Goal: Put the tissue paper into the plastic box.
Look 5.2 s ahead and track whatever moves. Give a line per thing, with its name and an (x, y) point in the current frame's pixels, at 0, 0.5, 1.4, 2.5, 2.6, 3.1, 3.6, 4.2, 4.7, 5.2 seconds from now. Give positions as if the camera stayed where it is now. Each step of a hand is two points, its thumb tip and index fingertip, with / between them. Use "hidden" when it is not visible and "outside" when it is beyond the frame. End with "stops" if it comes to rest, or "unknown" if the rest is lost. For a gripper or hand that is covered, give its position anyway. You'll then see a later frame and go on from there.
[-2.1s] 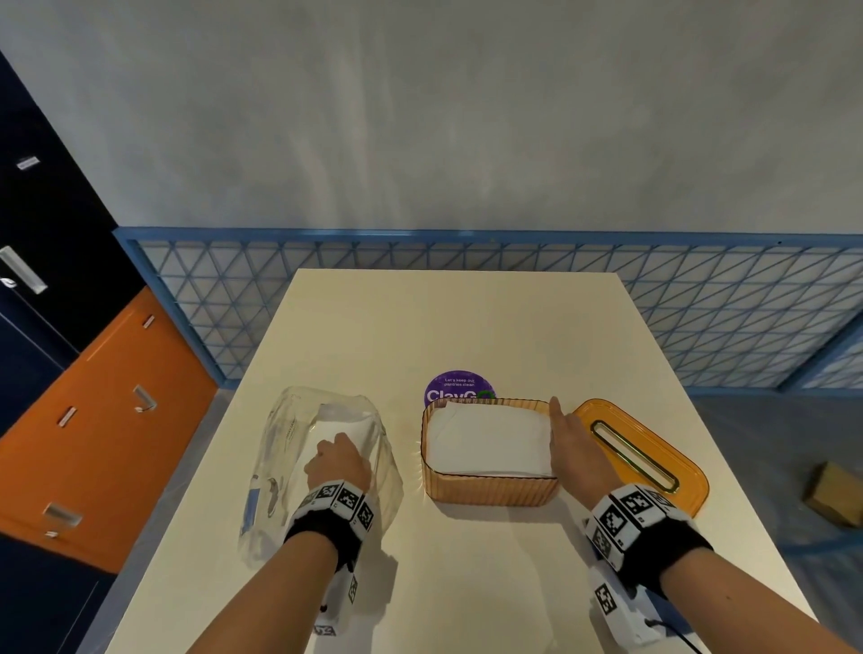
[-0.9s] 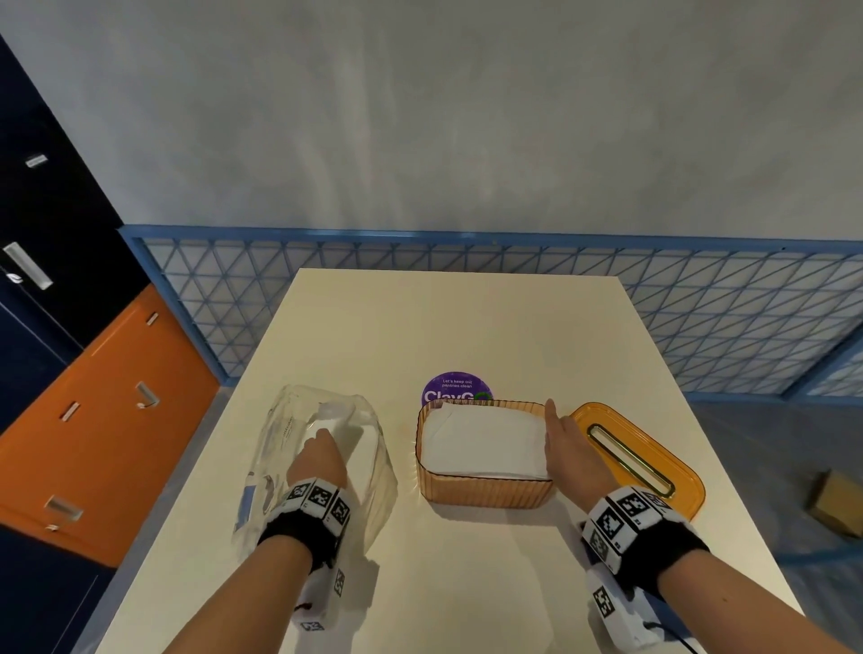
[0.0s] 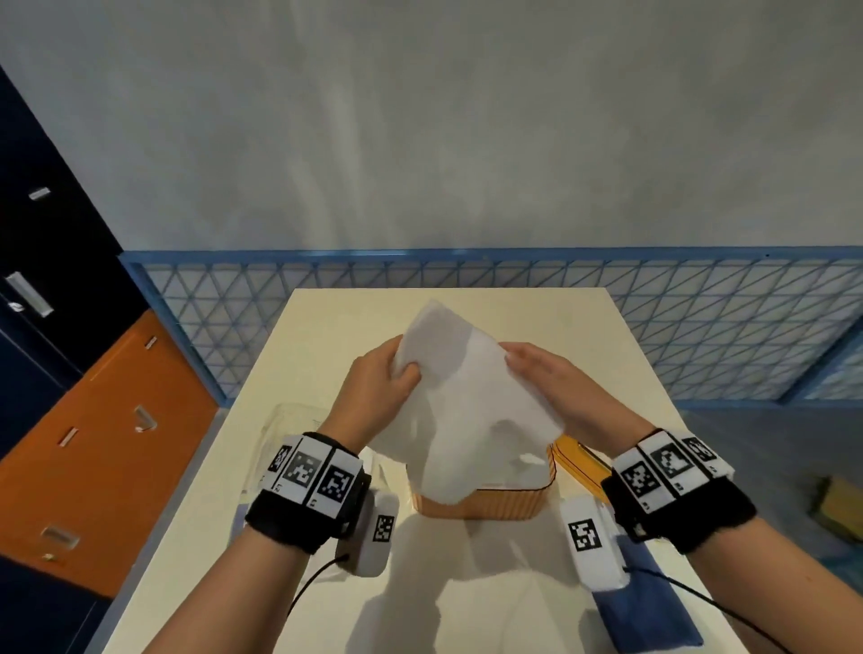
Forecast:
white tissue paper stack: (465, 405) (484, 444) (490, 431) (515, 433) (513, 439) (499, 449) (485, 448) (478, 455) (471, 456) (477, 453)
left hand: (414, 360)/(425, 345) (485, 406)/(498, 399) (450, 428)/(450, 405) (436, 429)/(417, 411) (437, 427)/(420, 412) (413, 455)/(441, 443) (431, 429)/(421, 434) (452, 472)/(467, 440) (425, 463)/(443, 442) (443, 456)/(448, 430)
right hand: (501, 354)/(485, 350) (493, 397)/(495, 365) (518, 430)/(523, 404) (552, 435)/(549, 415) (551, 439)/(549, 420) (550, 448)/(547, 432) (526, 447)/(518, 432) (507, 466)/(486, 415) (510, 477)/(478, 438) (507, 451)/(490, 413)

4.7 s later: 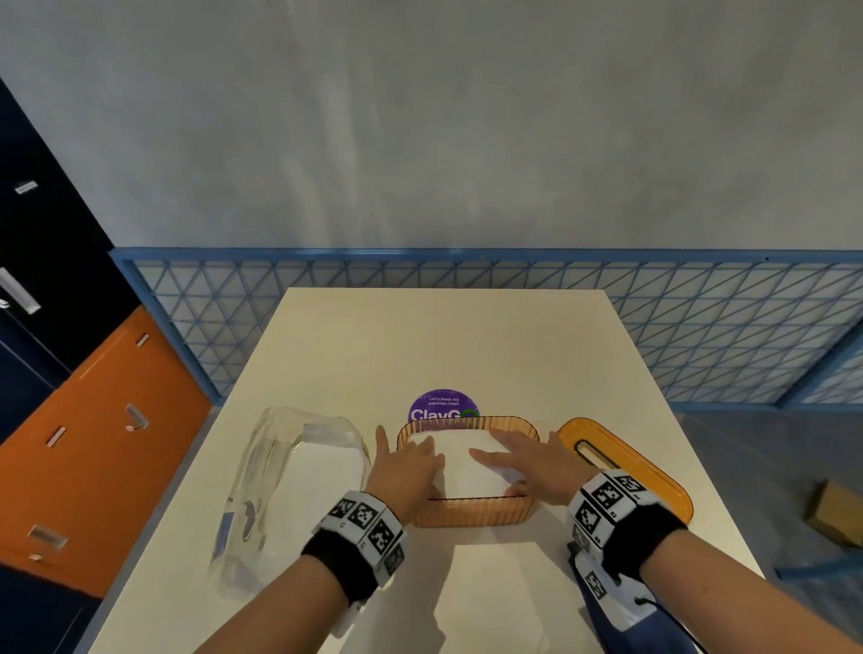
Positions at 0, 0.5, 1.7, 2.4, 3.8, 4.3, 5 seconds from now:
left hand: (418, 471)/(437, 448) (436, 464)/(442, 437) (455, 462)/(458, 410) (462, 442)/(456, 408) (449, 456)/(452, 451) (443, 467)/(463, 446) (443, 448)/(449, 433)
right hand: (505, 485)/(473, 445) (502, 459)/(485, 419) (500, 485)/(490, 435) (499, 482)/(477, 455) (499, 487)/(478, 411) (497, 482)/(477, 412) (498, 484)/(475, 426)

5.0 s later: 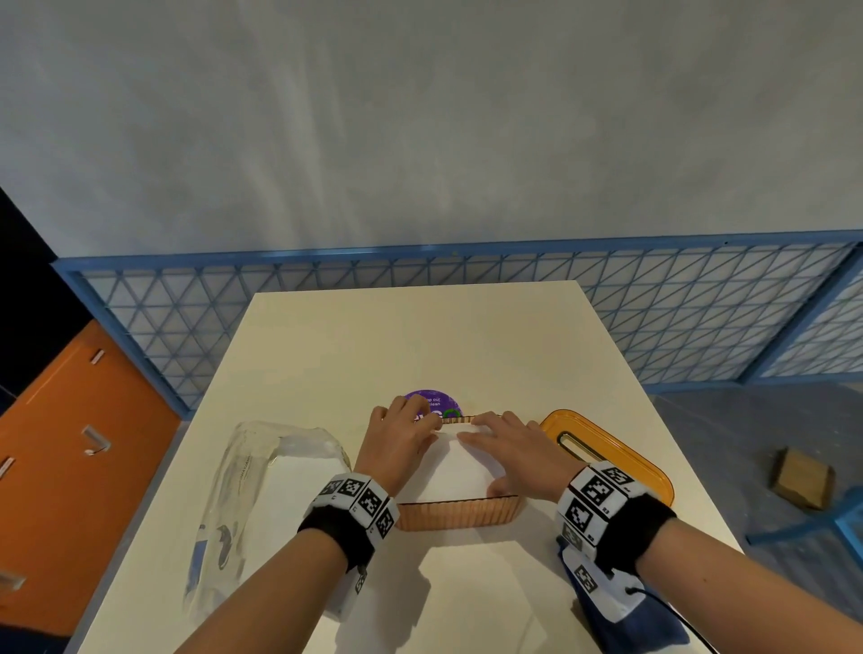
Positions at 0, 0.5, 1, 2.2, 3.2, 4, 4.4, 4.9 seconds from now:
left hand: (427, 452)/(432, 437) (432, 472)/(440, 446) (429, 498)/(438, 482) (438, 453)/(438, 443) (414, 472)/(422, 468) (414, 502)/(436, 448) (445, 467)/(434, 420) (428, 452)/(425, 447)
right hand: (485, 485)/(458, 428) (484, 487)/(467, 417) (485, 483)/(478, 429) (487, 457)/(485, 427) (493, 473)/(490, 467) (494, 448)/(504, 439) (487, 470)/(493, 452) (492, 445)/(493, 442)

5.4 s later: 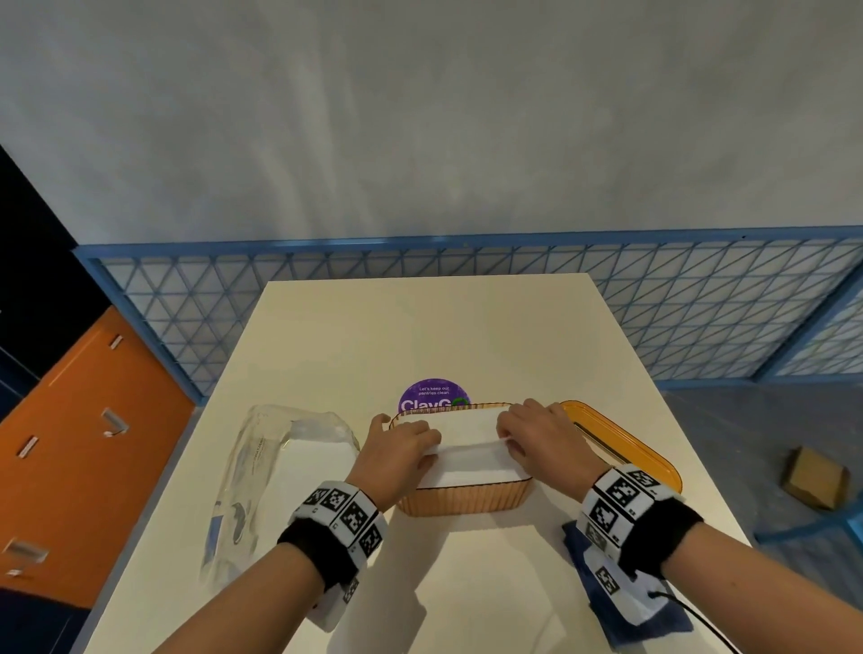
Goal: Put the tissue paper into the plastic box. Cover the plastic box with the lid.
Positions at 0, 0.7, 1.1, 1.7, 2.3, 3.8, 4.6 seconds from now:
orange slotted plastic lid: (618, 446) (618, 446) (618, 446) (618, 446) (603, 454) (468, 438) (468, 445)
left hand: (433, 445)/(434, 441) (441, 448)/(440, 446) (432, 452)/(441, 424) (485, 471)/(479, 442) (483, 472)/(481, 441) (401, 462)/(400, 460) (425, 437)/(427, 419)
right hand: (521, 469)/(511, 453) (508, 445)/(505, 449) (502, 438)/(515, 437) (517, 444)/(529, 418) (599, 508)/(627, 432) (505, 490)/(480, 393) (487, 442)/(480, 435)

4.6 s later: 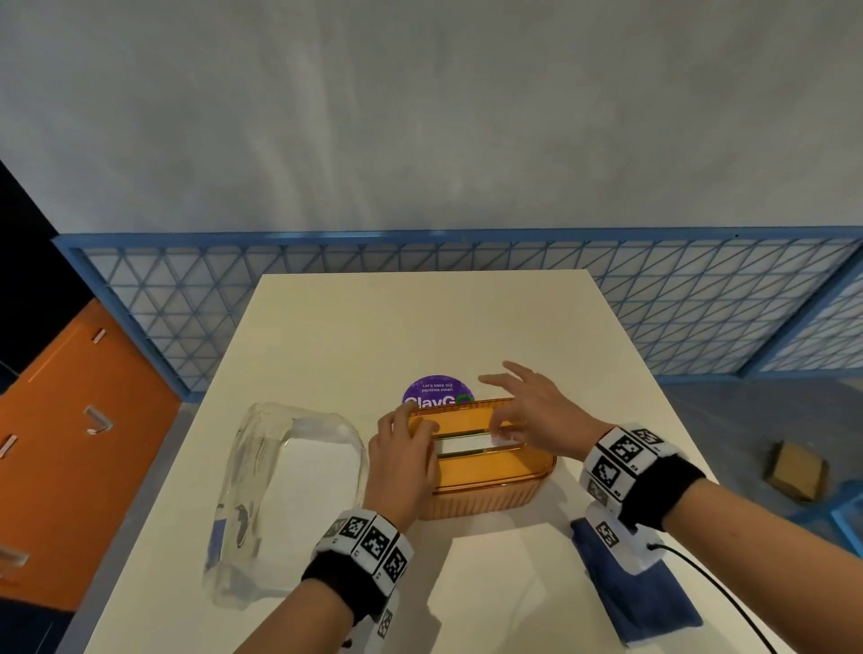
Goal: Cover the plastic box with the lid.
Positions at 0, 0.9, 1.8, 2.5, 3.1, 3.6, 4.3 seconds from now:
white tissue paper stack: (469, 442) (469, 442) (483, 441) (488, 438) (480, 440) (472, 435) (474, 428)
left hand: (434, 436)/(435, 418) (442, 436)/(441, 422) (472, 436)/(475, 433) (472, 431)/(473, 433) (445, 435)/(444, 433) (430, 436)/(427, 437) (420, 415)/(418, 423)
right hand: (497, 441)/(489, 433) (490, 469)/(476, 452) (488, 435)/(481, 429) (496, 431)/(491, 428) (506, 428)/(500, 423) (513, 430)/(507, 425) (523, 414)/(524, 413)

